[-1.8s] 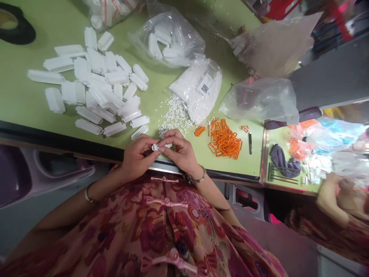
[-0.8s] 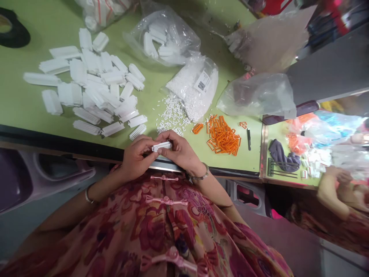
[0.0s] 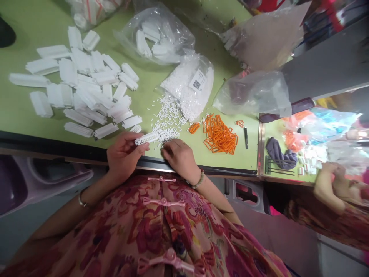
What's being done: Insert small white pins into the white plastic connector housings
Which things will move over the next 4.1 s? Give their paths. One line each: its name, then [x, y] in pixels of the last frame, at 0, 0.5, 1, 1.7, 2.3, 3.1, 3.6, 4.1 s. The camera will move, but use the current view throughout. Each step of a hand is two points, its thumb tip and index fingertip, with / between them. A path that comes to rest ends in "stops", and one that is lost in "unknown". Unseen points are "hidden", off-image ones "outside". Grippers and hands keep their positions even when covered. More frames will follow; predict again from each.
white plastic connector housing: [146, 138] [153, 144] [154, 147] [152, 148] [152, 142] [154, 147] stops
left hand: [148, 144]/[141, 139] [151, 148]/[151, 142] [150, 149]/[155, 144] [152, 150]/[155, 146] [151, 147]/[148, 141] [150, 150]/[155, 145] [152, 149]/[154, 146] [154, 150]/[154, 146]
right hand: [162, 149]/[162, 151] [161, 148]/[162, 153] [153, 148]/[155, 154] [152, 148]/[155, 154] [162, 151]/[161, 154] [158, 150]/[160, 155] [157, 146]/[158, 151] [155, 146]/[155, 149]

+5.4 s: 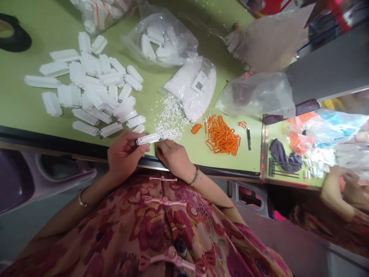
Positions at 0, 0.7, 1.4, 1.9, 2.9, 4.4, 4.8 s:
white plastic connector housing: [148, 139] [153, 144] [157, 147] [150, 140] [153, 142] [156, 146] [156, 146]
left hand: [147, 143]/[144, 138] [152, 148]/[153, 144] [151, 151]/[153, 146] [150, 145]/[146, 139] [152, 147]/[150, 142] [154, 150]/[156, 146] [154, 150]/[155, 146]
right hand: [156, 150]/[157, 154] [159, 145]/[159, 148] [152, 149]/[153, 143] [183, 142]/[181, 142] [178, 145]/[178, 147] [162, 146]/[162, 149] [162, 145]/[163, 148]

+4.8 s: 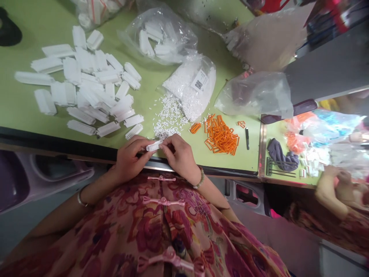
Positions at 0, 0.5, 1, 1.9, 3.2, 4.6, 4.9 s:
white plastic connector housing: [155, 146] [155, 147] [155, 146] [150, 141] [153, 144] stops
left hand: [152, 150]/[154, 146] [151, 150]/[153, 145] [150, 150]/[152, 146] [149, 146]/[145, 140] [152, 148]/[151, 143] stops
right hand: [160, 145]/[162, 148] [156, 149]/[155, 142] [156, 149]/[157, 143] [180, 141]/[178, 141] [158, 143]/[159, 145] [180, 138]/[178, 138] [183, 137]/[181, 139]

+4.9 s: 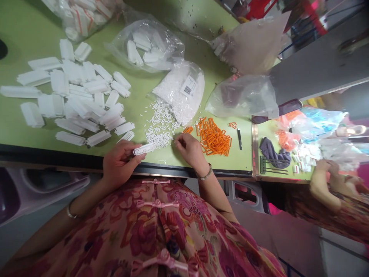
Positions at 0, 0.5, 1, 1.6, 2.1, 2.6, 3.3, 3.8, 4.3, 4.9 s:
right hand: [176, 141]/[174, 143] [173, 144]/[173, 148] [153, 149]/[153, 151] [176, 143]/[176, 144] [169, 146]/[170, 148] [152, 148]/[153, 150] [151, 154]/[147, 148] [175, 141]/[173, 137] [170, 146]/[167, 148] [154, 151]/[155, 152]

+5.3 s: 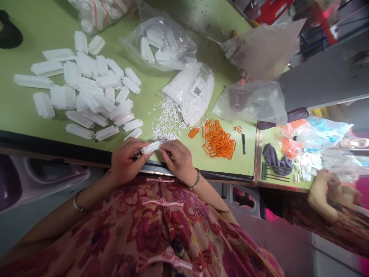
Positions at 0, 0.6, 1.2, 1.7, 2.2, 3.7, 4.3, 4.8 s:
right hand: [160, 151]/[156, 152] [158, 152]/[159, 142] [157, 152]/[157, 146] [160, 153]/[157, 146] [164, 151]/[160, 146] [162, 151]/[161, 155] [157, 153]/[156, 146] [155, 153]/[157, 147]

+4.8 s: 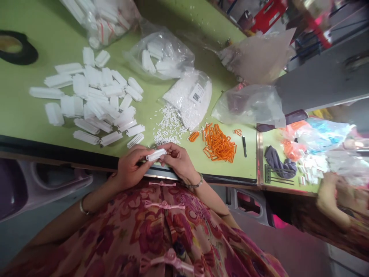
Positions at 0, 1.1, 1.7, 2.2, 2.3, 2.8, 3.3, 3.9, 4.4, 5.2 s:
white plastic connector housing: [135, 141] [135, 141] [162, 152] [161, 159] [161, 161] [156, 154] [153, 145] [148, 141] [149, 142] [156, 148]
left hand: [151, 158]/[153, 153] [135, 145]/[129, 143] [163, 158]/[160, 155] [166, 170]/[162, 144] [165, 173]/[164, 147] [157, 155]/[152, 148] [157, 150]/[150, 144] [151, 146]/[144, 140] [151, 147]/[146, 141] [159, 154]/[153, 147]
right hand: [157, 157]/[159, 150] [186, 154]/[181, 153] [169, 158]/[168, 142] [163, 164]/[159, 148] [162, 165]/[157, 150] [177, 146]/[175, 144] [171, 143]/[168, 145] [167, 148]/[161, 140] [183, 154]/[177, 150] [170, 151]/[169, 154]

